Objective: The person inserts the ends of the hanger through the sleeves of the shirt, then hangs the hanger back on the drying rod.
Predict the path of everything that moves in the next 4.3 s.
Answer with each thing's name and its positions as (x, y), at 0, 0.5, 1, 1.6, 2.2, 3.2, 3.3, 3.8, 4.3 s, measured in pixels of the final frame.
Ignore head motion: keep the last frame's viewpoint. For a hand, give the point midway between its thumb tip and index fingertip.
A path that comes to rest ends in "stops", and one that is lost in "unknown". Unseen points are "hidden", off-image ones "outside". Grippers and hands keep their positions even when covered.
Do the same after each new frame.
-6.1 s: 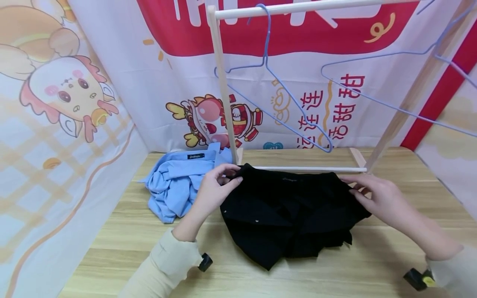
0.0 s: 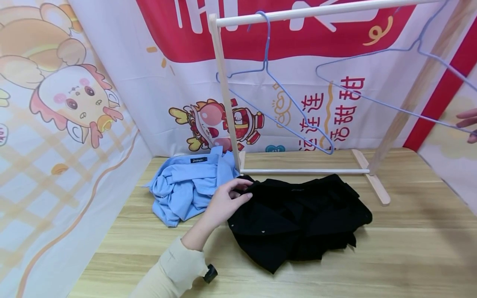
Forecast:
blue wire hanger: hidden hidden (400, 90) (389, 120) (379, 145) (373, 175) (372, 178) (373, 186) (361, 187)
left hand: (248, 189) (248, 189) (247, 189) (247, 189) (247, 188) (248, 189) (248, 189) (247, 187) (241, 181)

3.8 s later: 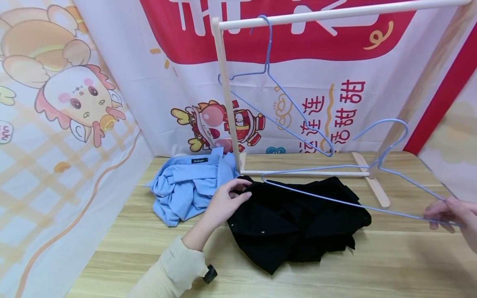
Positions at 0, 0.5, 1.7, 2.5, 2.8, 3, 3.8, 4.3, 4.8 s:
blue wire hanger: (373, 189) (361, 190) (332, 186) (303, 182) (298, 184) (297, 186) (289, 195) (285, 196) (276, 197)
left hand: (247, 188) (241, 182) (236, 174) (235, 178) (236, 178) (237, 179) (245, 185) (249, 190) (252, 191)
right hand: (431, 205) (422, 201) (393, 199) (366, 189) (362, 191) (360, 193) (353, 203) (347, 205) (337, 206)

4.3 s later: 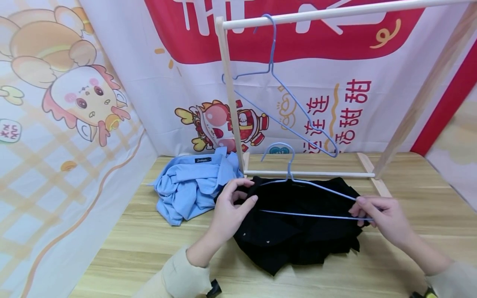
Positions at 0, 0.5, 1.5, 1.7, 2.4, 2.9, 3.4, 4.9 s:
black shirt: (295, 223) (290, 223) (287, 220) stops
blue wire hanger: (288, 197) (279, 198) (273, 195) (273, 194) (272, 193) (269, 192) (266, 188) (262, 189)
left hand: (252, 190) (255, 192) (251, 185) (240, 176) (235, 181) (232, 182) (229, 180) (223, 185)
right hand: (352, 206) (341, 208) (331, 207) (332, 206) (334, 203) (331, 198) (339, 192) (347, 199)

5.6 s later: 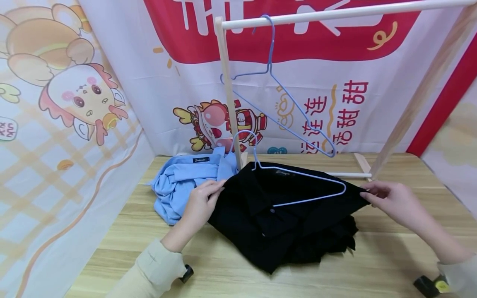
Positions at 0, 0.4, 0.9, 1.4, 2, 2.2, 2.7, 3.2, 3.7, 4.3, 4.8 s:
black shirt: (285, 215) (289, 213) (292, 212) (294, 211) (297, 218) (296, 217) (292, 209) (292, 216) (294, 221) (290, 216) (299, 223)
blue wire hanger: (261, 188) (264, 188) (268, 188) (269, 189) (276, 196) (274, 196) (264, 186) (274, 193) (278, 199) (270, 191) (285, 199)
left hand: (221, 185) (223, 183) (227, 184) (229, 184) (235, 189) (233, 189) (223, 180) (233, 187) (236, 192) (229, 187) (241, 196)
right hand: (357, 193) (367, 188) (375, 184) (378, 183) (359, 193) (361, 188) (379, 182) (342, 202) (350, 192) (344, 202) (320, 217)

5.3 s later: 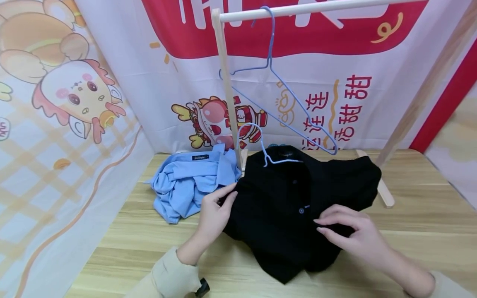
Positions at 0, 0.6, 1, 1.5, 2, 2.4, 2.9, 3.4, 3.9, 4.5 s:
black shirt: (297, 214) (292, 211) (291, 215) (294, 215) (299, 217) (306, 217) (302, 218) (304, 216) (303, 214) (311, 214)
blue wire hanger: (274, 185) (271, 181) (275, 183) (280, 187) (282, 193) (293, 198) (285, 188) (292, 193) (295, 189) (316, 186)
left hand: (235, 187) (229, 183) (233, 186) (238, 188) (239, 190) (246, 194) (240, 190) (246, 189) (242, 184) (240, 183)
right hand: (314, 226) (321, 218) (338, 186) (321, 186) (316, 199) (313, 199) (337, 186) (347, 185) (352, 184) (371, 184)

